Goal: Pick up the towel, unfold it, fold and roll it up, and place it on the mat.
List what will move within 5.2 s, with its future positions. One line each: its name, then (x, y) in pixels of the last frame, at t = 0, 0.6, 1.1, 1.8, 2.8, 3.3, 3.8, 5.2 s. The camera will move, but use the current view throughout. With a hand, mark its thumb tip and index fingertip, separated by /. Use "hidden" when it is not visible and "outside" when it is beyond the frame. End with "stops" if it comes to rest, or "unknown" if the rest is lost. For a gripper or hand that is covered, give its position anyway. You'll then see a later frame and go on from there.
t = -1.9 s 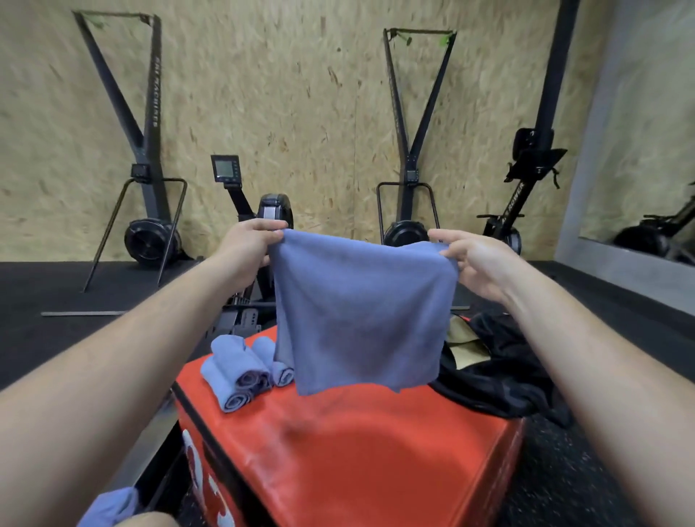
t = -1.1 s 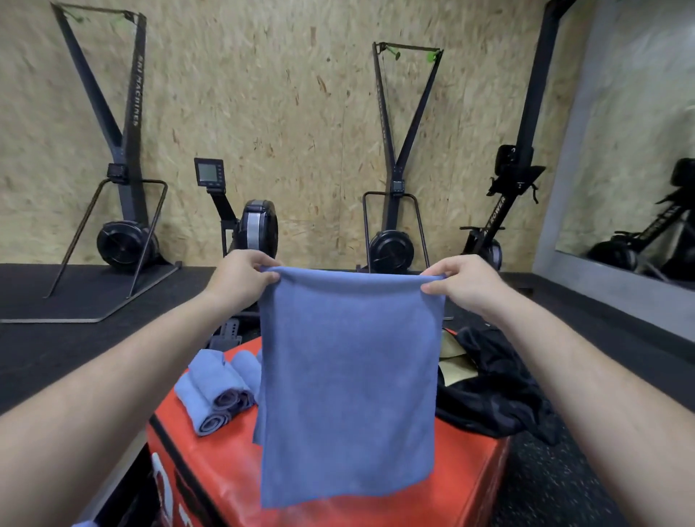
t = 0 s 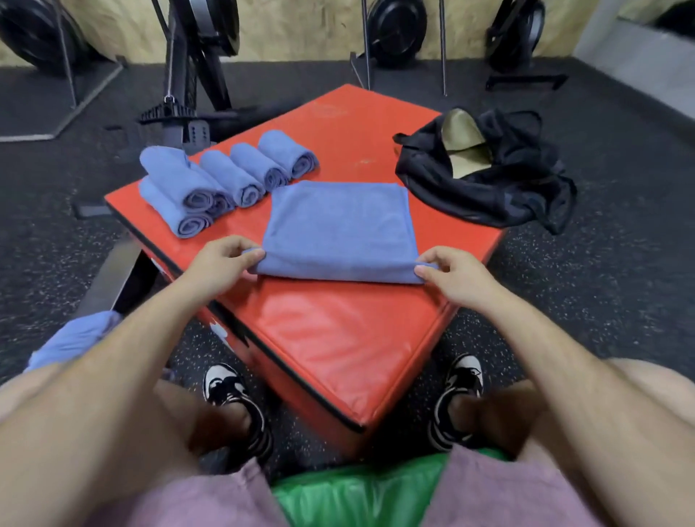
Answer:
blue towel: (341, 233) (339, 246) (343, 276) (339, 285) (335, 288) (345, 288) (347, 283) (345, 228)
left hand: (262, 256)/(258, 260) (302, 292)/(304, 260) (313, 288)/(311, 270) (301, 206)/(297, 204) (310, 212)/(313, 202) (301, 207)/(293, 208) (285, 196)/(279, 201) (282, 165)/(281, 168)
right hand: (418, 272)/(418, 271) (374, 289)/(378, 261) (368, 283)/(376, 268) (346, 211)/(341, 209) (338, 210)/(335, 203) (388, 206)/(398, 209) (409, 199)/(416, 204) (411, 174)/(408, 170)

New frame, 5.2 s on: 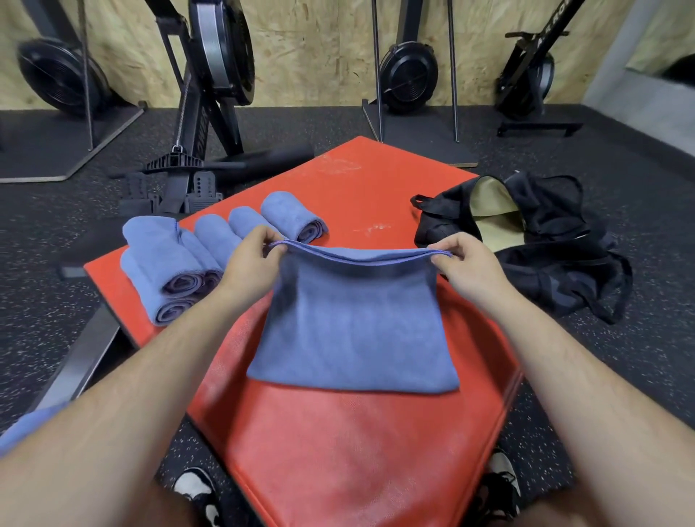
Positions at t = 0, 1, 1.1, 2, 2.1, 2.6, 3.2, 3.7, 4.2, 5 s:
blue towel: (355, 321) (353, 349) (353, 350) (350, 336) (349, 336) (353, 336) (358, 342) (362, 339) stops
left hand: (282, 244)/(281, 247) (253, 392)/(256, 383) (254, 393)/(256, 387) (304, 310)/(301, 286) (298, 309)/(295, 286) (326, 316)/(331, 312) (343, 428)/(342, 401) (332, 407)/(332, 392) (319, 398)/(319, 380) (317, 397)/(320, 391)
right hand: (436, 256)/(433, 252) (450, 394)/(455, 393) (450, 408)/(452, 398) (396, 314)/(404, 290) (403, 312)/(414, 290) (339, 335)/(360, 332) (369, 415)/(379, 406) (378, 434)/(382, 400) (407, 387)/(397, 379) (412, 408)/(402, 393)

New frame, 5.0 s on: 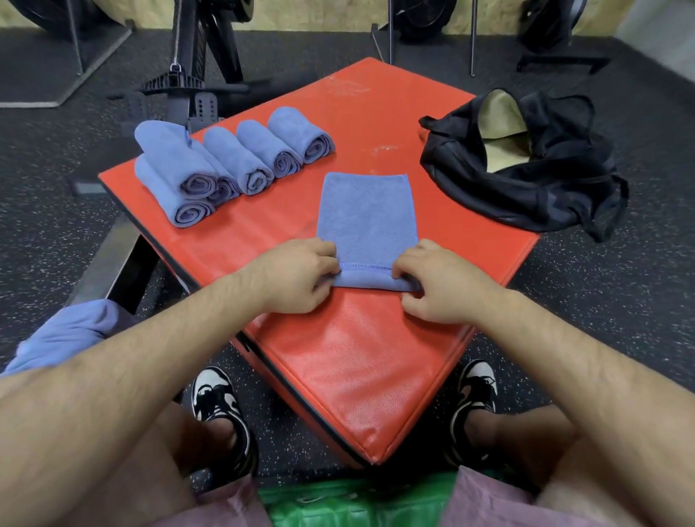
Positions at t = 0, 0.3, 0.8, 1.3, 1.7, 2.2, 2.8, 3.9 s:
blue towel: (367, 231) (366, 231) (366, 238) (367, 239) (371, 245) (367, 243) (370, 243) (370, 229)
left hand: (327, 283)/(328, 281) (322, 279)/(330, 275) (320, 264)/(330, 262) (327, 276)/(330, 264) (332, 255)/(340, 253) (335, 268)/(342, 250) (345, 249)/(350, 238) (359, 246)/(359, 202)
right hand: (410, 294)/(402, 283) (407, 281)/(401, 273) (415, 269)/(402, 269) (408, 279)/(401, 266) (418, 264)/(402, 256) (402, 273)/(398, 255) (402, 249)/(392, 241) (389, 253)/(375, 212)

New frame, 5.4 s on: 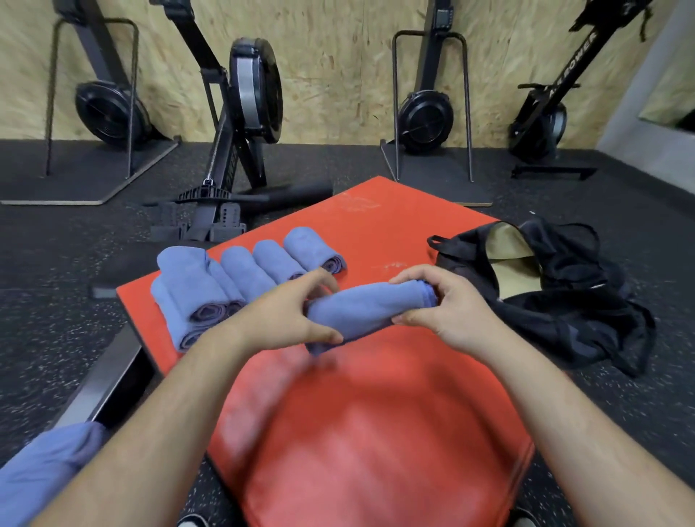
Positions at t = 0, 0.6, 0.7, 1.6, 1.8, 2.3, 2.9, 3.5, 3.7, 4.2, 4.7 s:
blue towel: (367, 308) (307, 273) (296, 265) (222, 269) (215, 265) (228, 270) stops
blue towel with Yoga Fitness logo: (46, 465) (46, 465) (46, 465) (46, 465) (46, 465) (46, 465) outside outside outside (161, 348) (311, 398)
left hand: (346, 336)/(344, 291) (289, 280)/(293, 251) (267, 279)/(276, 247) (198, 285)/(189, 270) (188, 288)/(181, 271) (65, 379)/(67, 355) outside outside outside (101, 288)/(113, 288) (348, 319)/(341, 313)
right hand: (397, 322)/(395, 288) (300, 281)/(313, 258) (270, 276)/(287, 256) (211, 272)/(220, 265) (203, 272)/(218, 253) (73, 378)/(82, 357) outside outside outside (227, 273)/(188, 254) (376, 304)/(367, 304)

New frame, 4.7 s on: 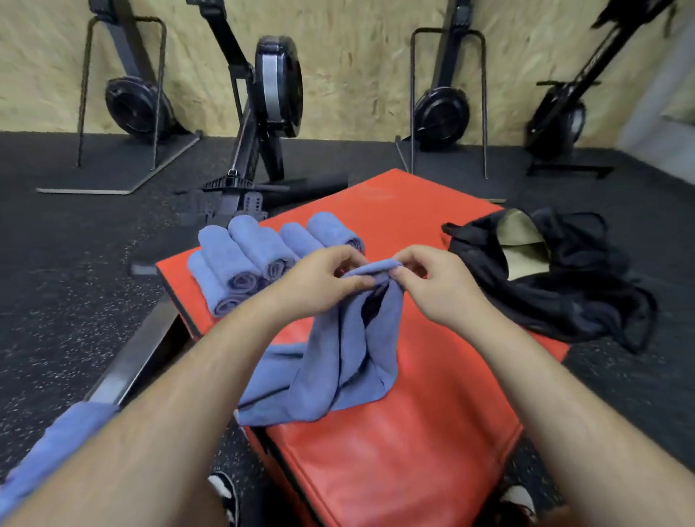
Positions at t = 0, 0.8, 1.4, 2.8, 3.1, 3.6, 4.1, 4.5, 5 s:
blue towel with Yoga Fitness logo: (337, 353) (354, 346) (372, 332) (377, 286) (394, 234) (407, 228) (433, 305) (436, 201) (411, 310)
left hand: (373, 280)/(367, 276) (350, 299)/(340, 294) (394, 261)/(375, 238) (321, 197)/(328, 172) (298, 92)/(307, 67) (264, 70)/(272, 39) (298, 111)/(300, 95) (330, 90)/(333, 80) (321, 336)/(327, 328)
right hand: (398, 270)/(389, 270) (429, 284)/(421, 276) (437, 278)/(443, 261) (487, 221)/(487, 197) (535, 120)/(515, 115) (560, 94)/(548, 60) (581, 126)/(576, 88) (549, 110)/(552, 83) (494, 352)/(486, 342)

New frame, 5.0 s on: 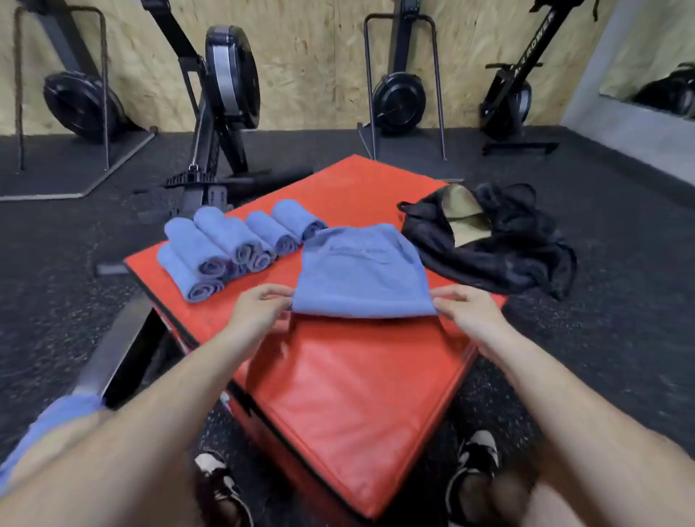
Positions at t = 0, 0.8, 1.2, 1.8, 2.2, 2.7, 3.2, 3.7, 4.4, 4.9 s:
blue towel with Yoga Fitness logo: (362, 274) (361, 294) (360, 313) (359, 342) (359, 343) (359, 344) (361, 327) (360, 327) (361, 309) (367, 301)
left hand: (288, 306)/(294, 299) (322, 332)/(320, 324) (349, 351)/(334, 337) (348, 324)/(338, 299) (321, 284)/(316, 276) (308, 280)/(306, 278) (309, 257)/(303, 260) (311, 263)/(308, 265) (304, 237)/(299, 241) (286, 202)/(282, 197)
right hand: (437, 305)/(431, 298) (407, 337)/(408, 315) (378, 361)/(383, 331) (376, 324)/(381, 294) (402, 286)/(402, 277) (417, 275)/(420, 277) (421, 258)/(423, 262) (406, 261)/(411, 265) (425, 243)/(429, 244) (466, 207)/(459, 206)

